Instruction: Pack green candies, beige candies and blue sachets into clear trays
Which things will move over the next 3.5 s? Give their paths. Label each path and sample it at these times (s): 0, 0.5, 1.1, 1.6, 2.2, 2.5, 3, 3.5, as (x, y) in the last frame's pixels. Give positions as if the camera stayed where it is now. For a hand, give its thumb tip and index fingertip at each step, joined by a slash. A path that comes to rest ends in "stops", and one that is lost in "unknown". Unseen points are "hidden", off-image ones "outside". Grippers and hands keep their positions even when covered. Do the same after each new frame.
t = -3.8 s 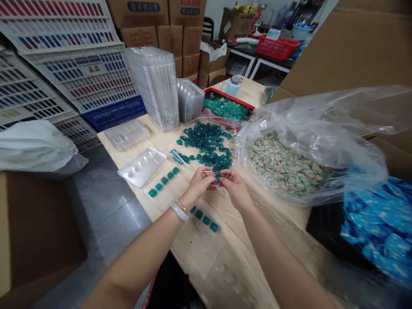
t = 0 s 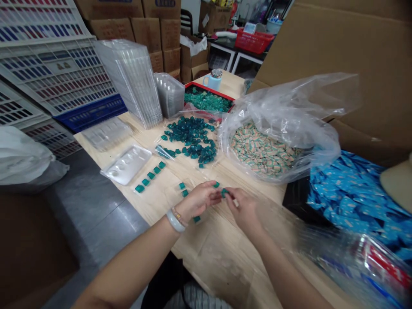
green square candy: hidden hidden (203, 163) (225, 172) (224, 192) (227, 191) hidden hidden
green square candy: hidden hidden hidden hidden hidden (200, 156) (216, 181) (223, 189)
left hand: (217, 191)/(221, 183) (214, 202)/(217, 202) (201, 165)/(204, 161) (225, 173)/(226, 177) (205, 164)/(208, 160) (199, 160)/(203, 156) (216, 184)/(219, 177) (224, 193)/(225, 186)
right hand: (230, 195)/(226, 190) (221, 191)/(219, 188) (205, 166)/(203, 162) (226, 175)/(226, 173) (230, 193)/(226, 194) (230, 194)/(230, 192) (218, 181)/(215, 180) (227, 190)/(226, 186)

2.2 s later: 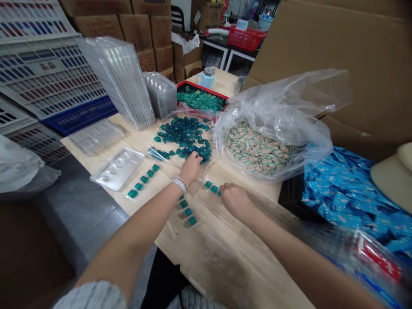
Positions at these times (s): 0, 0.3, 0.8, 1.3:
green square candy: hidden (194, 157) (210, 183) (217, 191)
left hand: (200, 165)/(203, 161) (194, 161)/(197, 157) (211, 186)/(213, 179) (219, 195)/(219, 188)
right hand: (225, 193)/(222, 195) (226, 195)/(225, 192) (212, 183)/(209, 182) (221, 192)/(221, 187)

